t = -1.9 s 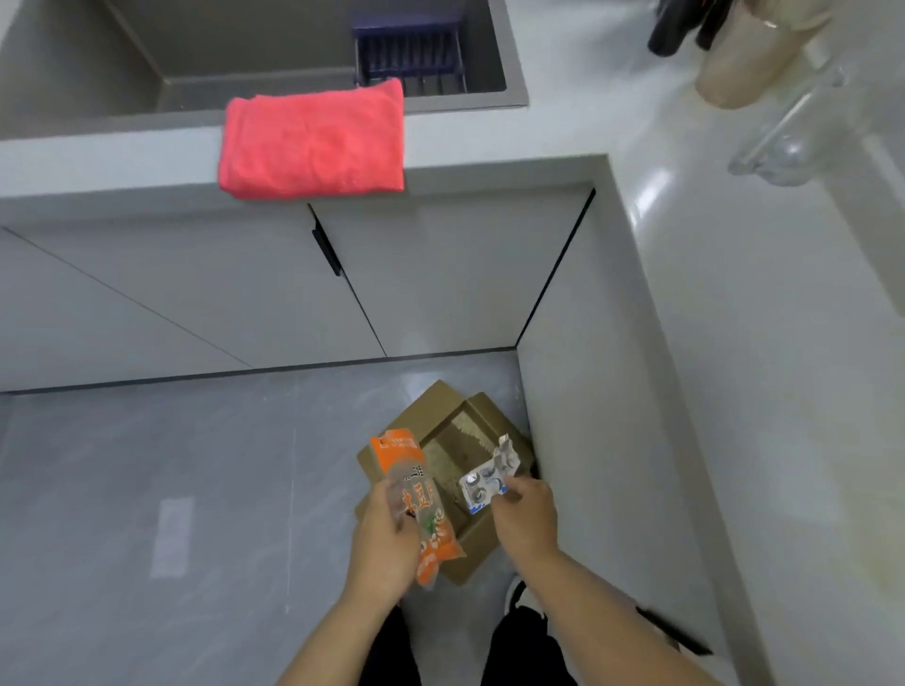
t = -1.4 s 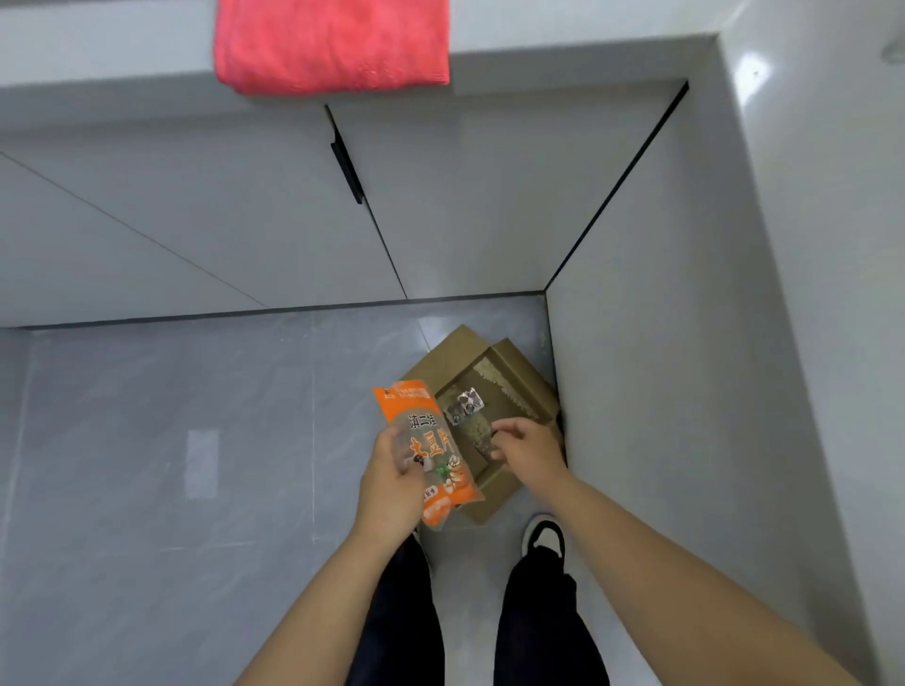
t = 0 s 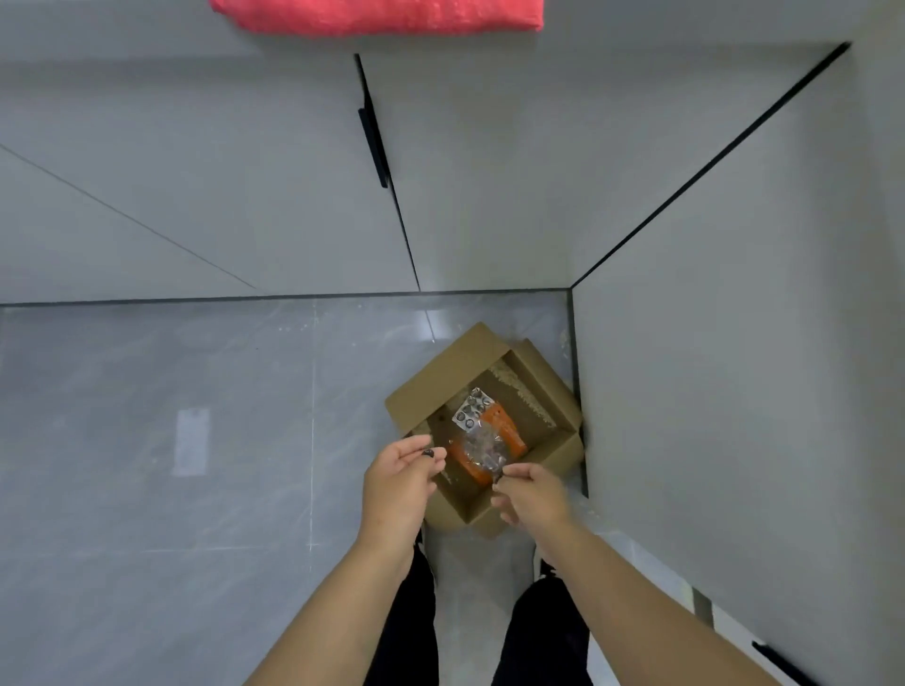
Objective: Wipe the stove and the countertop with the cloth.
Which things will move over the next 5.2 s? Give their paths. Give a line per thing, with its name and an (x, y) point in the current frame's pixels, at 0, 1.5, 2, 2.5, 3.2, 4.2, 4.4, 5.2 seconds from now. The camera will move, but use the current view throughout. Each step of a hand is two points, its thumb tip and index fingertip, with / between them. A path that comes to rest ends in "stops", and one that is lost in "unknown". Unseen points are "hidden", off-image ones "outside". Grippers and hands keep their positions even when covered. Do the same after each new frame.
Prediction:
pink-red cloth: (379, 13) (379, 13) outside outside hidden hidden hidden hidden
left hand: (430, 457)/(432, 438) outside/(241, 40) outside outside unknown
right hand: (497, 484)/(502, 474) outside outside outside unknown

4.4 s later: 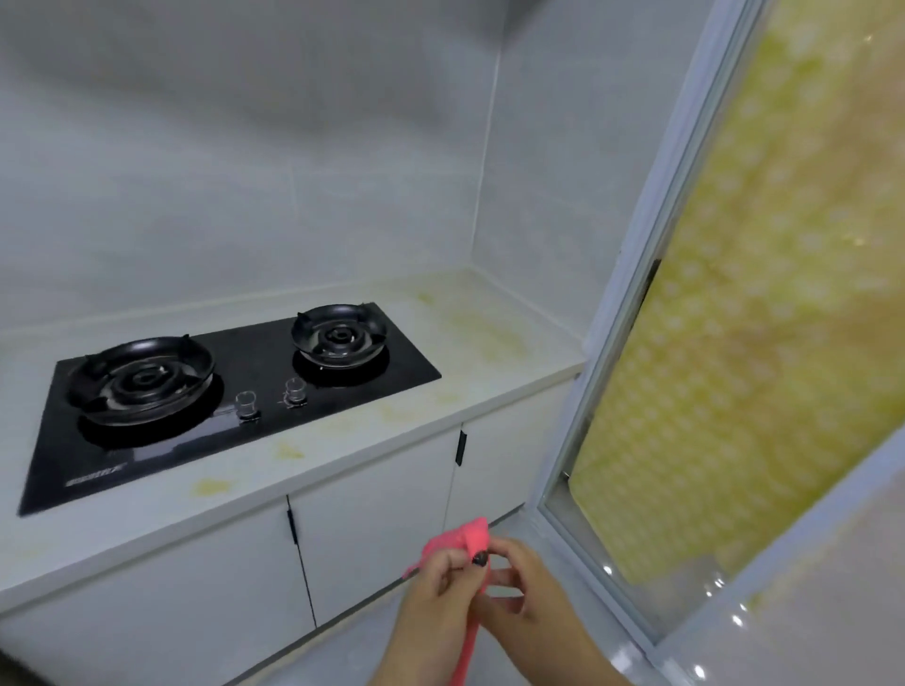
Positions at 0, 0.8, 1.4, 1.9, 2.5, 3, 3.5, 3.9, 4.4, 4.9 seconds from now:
pink-red cloth: (461, 559) (579, 384) (526, 314) (495, 250) (441, 252) (401, 294) (414, 297) (412, 300) (397, 293) (415, 301)
left hand: (481, 565)/(488, 584) (576, 354)/(556, 370) (509, 300)/(503, 297) (425, 299)/(426, 295) (406, 315)/(399, 314) (411, 314)/(398, 315) (412, 310)/(400, 310) (410, 309)/(398, 305) stops
right hand: (465, 597)/(457, 553) (584, 360)/(575, 360) (528, 292)/(518, 299) (496, 234)/(497, 244) (442, 237)/(443, 245) (381, 302)/(370, 295) (402, 304)/(386, 302) (406, 312)/(386, 309) (384, 295)/(367, 295) (408, 310)/(392, 313)

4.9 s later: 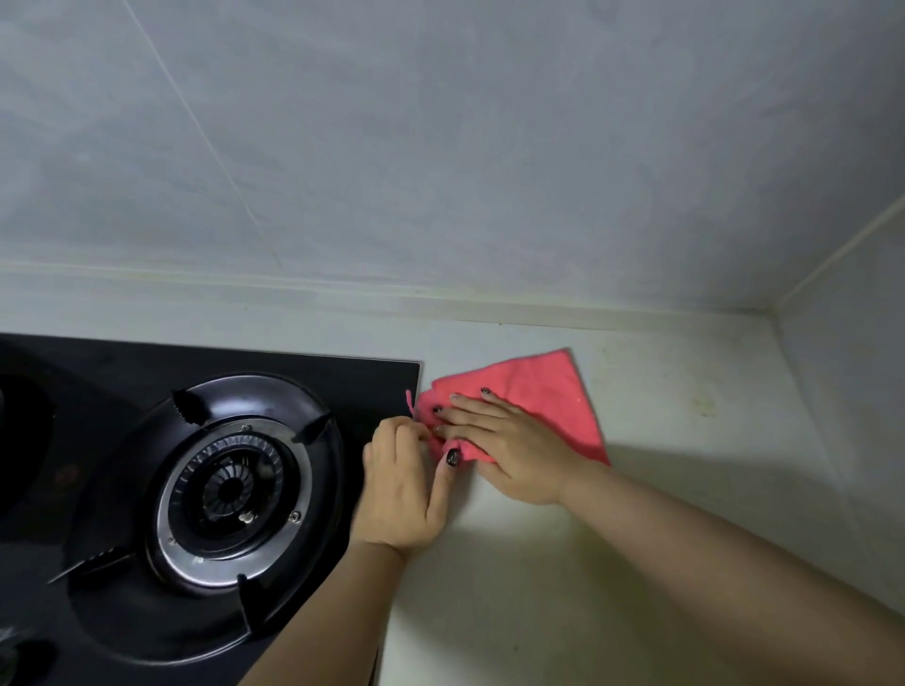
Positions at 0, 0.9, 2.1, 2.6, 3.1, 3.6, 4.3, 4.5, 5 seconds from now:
pink-red cloth: (520, 405) (558, 374) (729, 394) (688, 429) (726, 379) (509, 349) (504, 374) (496, 364) (720, 375)
left hand: (447, 455)/(431, 445) (452, 456)/(429, 425) (462, 465)/(440, 433) (464, 468)/(442, 436) (465, 466)/(440, 434) (461, 461)/(439, 430) (471, 473)/(440, 419) (468, 470)/(438, 415) (455, 473)/(437, 425)
right hand: (467, 447)/(436, 422) (496, 402)/(478, 353) (668, 381)/(696, 350) (631, 434)/(632, 394) (669, 365)/(690, 352) (475, 366)/(462, 343) (456, 397)/(433, 369) (445, 391)/(428, 351) (677, 385)/(658, 361)

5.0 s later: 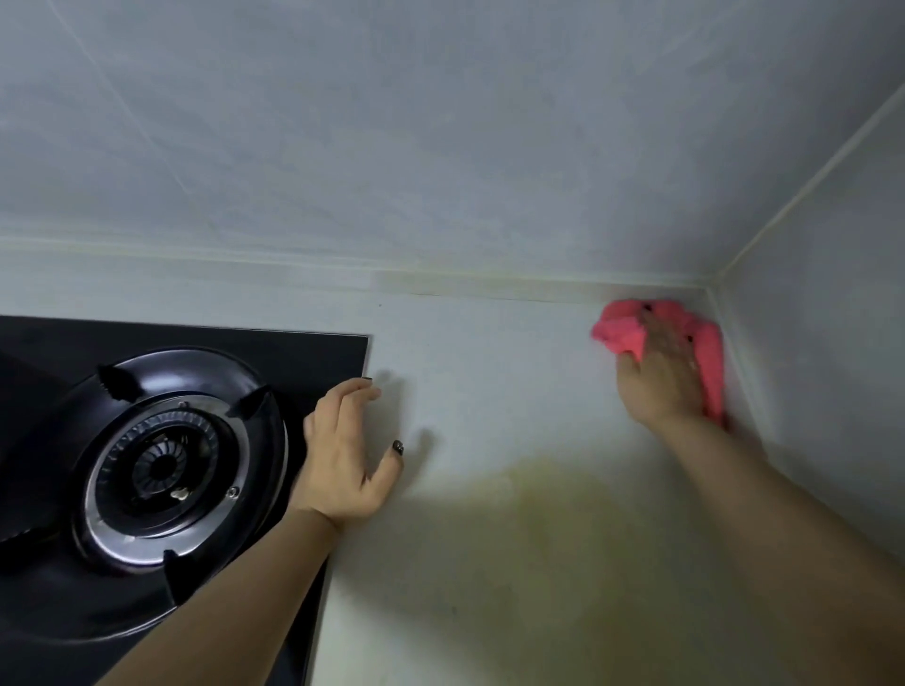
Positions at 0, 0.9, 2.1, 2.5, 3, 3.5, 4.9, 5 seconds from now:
pink-red cloth: (665, 344) (527, 431) (450, 386) (472, 491) (510, 566) (648, 472) outside outside
left hand: (397, 444)/(382, 397) (359, 477)/(366, 423) (339, 459)/(351, 437) (358, 460)/(364, 444) (386, 475)/(384, 453) (390, 480)/(381, 451) (386, 503)/(378, 460) (387, 569)/(380, 516)
right hand: (623, 354)/(608, 332) (481, 451)/(468, 400) (396, 406)/(387, 358) (450, 543)/(429, 490) (450, 638)/(438, 568) (628, 508)/(607, 451) unknown

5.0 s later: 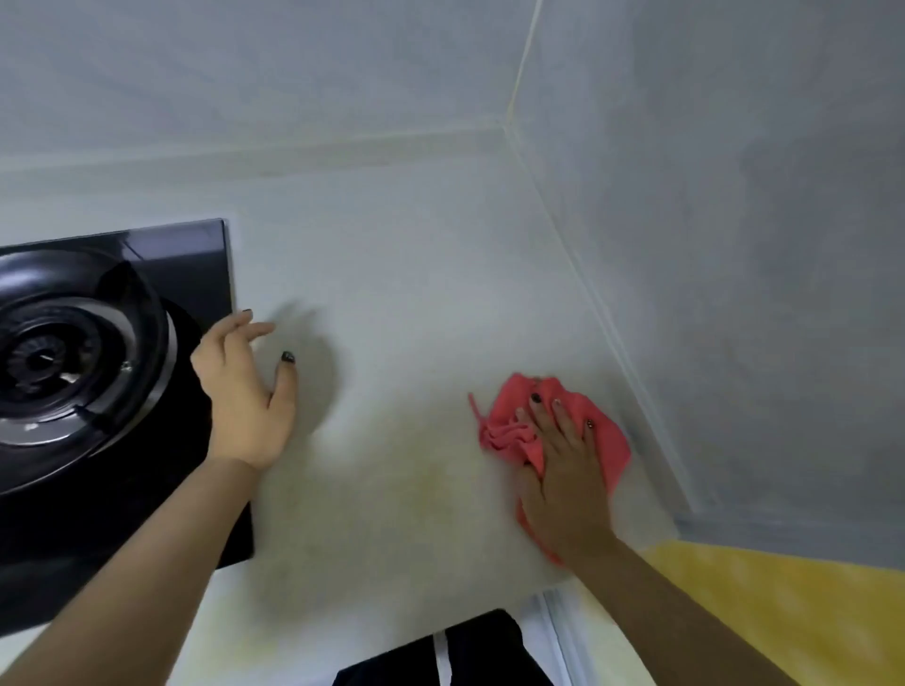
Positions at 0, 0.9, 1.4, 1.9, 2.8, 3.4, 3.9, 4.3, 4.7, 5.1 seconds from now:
pink-red cloth: (554, 438) (527, 379) (497, 392) (419, 432) (324, 465) (338, 432) (430, 395) (383, 525) (491, 422) (373, 433)
left hand: (286, 361)/(270, 333) (390, 573)/(346, 545) (398, 565)/(348, 531) (395, 569)/(345, 530) (392, 576)/(356, 538) (327, 676)/(275, 641) (294, 616)/(239, 589) (318, 602)/(263, 570) (295, 588)/(251, 546) (215, 483)/(228, 444)
right hand: (519, 453)/(520, 407) (484, 395)/(483, 349) (467, 413)/(456, 369) (401, 464)/(367, 434) (314, 520)/(273, 501) (303, 471)/(268, 428) (420, 416)/(387, 379) (344, 609)/(316, 556) (462, 450)/(456, 406) (329, 479)/(323, 420)

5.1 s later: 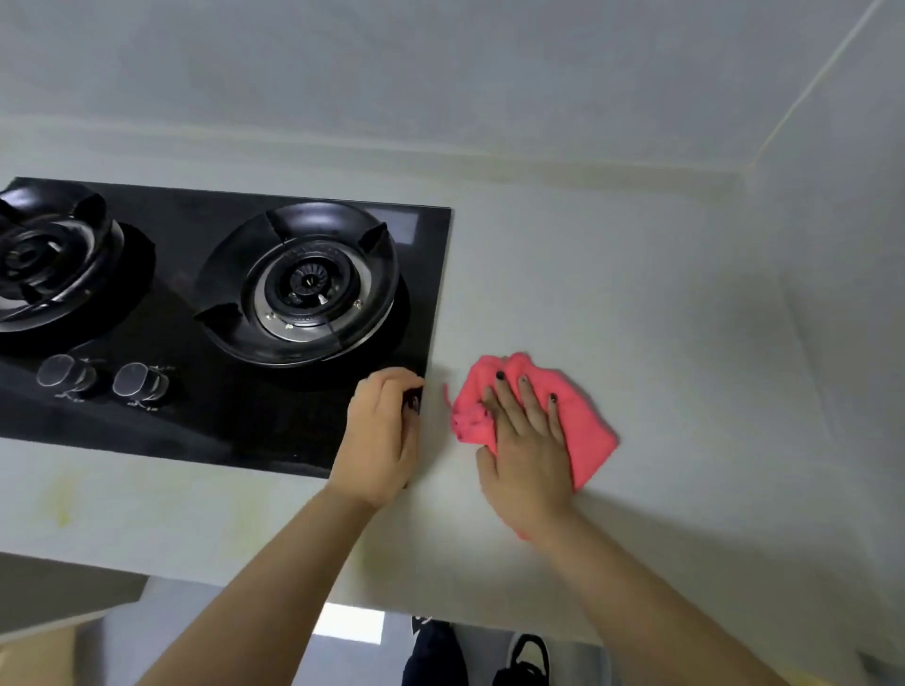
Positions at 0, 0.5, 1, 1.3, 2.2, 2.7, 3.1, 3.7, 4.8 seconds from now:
pink-red cloth: (532, 424) (496, 369) (589, 395) (553, 412) (449, 372) (554, 450) (493, 427) (686, 468) (625, 465)
left hand: (405, 412)/(418, 386) (415, 384)/(420, 365) (410, 383)/(418, 363) (410, 382)/(419, 362) (411, 381)/(415, 350) (405, 382)/(410, 346) (405, 383)/(407, 346) (410, 383)/(408, 347) (407, 387)/(406, 364)
right hand: (484, 449)/(489, 397) (497, 355)/(473, 365) (622, 351)/(617, 354) (576, 441)/(557, 408) (447, 403)/(442, 376) (555, 489)/(551, 446) (483, 467)/(488, 432) (696, 483)/(686, 456) (602, 505)/(611, 461)

